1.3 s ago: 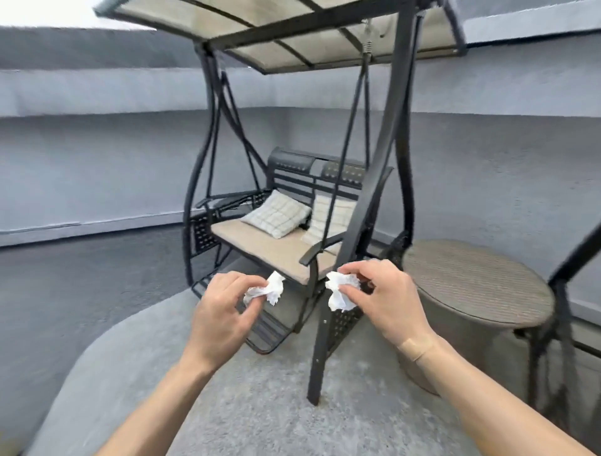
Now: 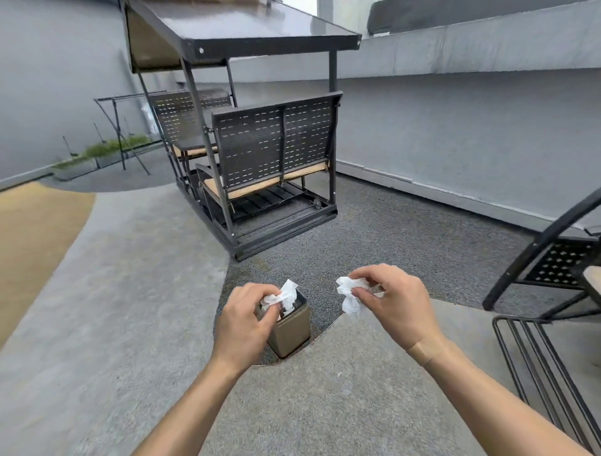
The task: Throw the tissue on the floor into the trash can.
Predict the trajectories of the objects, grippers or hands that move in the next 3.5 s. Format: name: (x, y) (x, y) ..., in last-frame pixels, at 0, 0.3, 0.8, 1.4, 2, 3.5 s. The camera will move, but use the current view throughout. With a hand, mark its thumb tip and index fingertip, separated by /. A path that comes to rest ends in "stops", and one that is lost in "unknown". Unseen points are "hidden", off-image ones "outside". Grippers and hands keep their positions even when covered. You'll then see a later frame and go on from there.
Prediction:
crumpled white tissue: (284, 297) (278, 257) (240, 216) (242, 194) (258, 195) (277, 301)
crumpled white tissue: (351, 293) (332, 253) (281, 214) (274, 195) (280, 197) (284, 297)
left hand: (277, 304)/(280, 295) (272, 264)/(274, 256) (237, 221)/(237, 216) (239, 197)/(240, 193) (256, 198)/(257, 194) (278, 301)/(275, 300)
right hand: (352, 293)/(351, 279) (331, 251)/(329, 241) (282, 215)/(280, 206) (274, 194)/(273, 188) (281, 196)/(279, 192) (287, 295)/(286, 292)

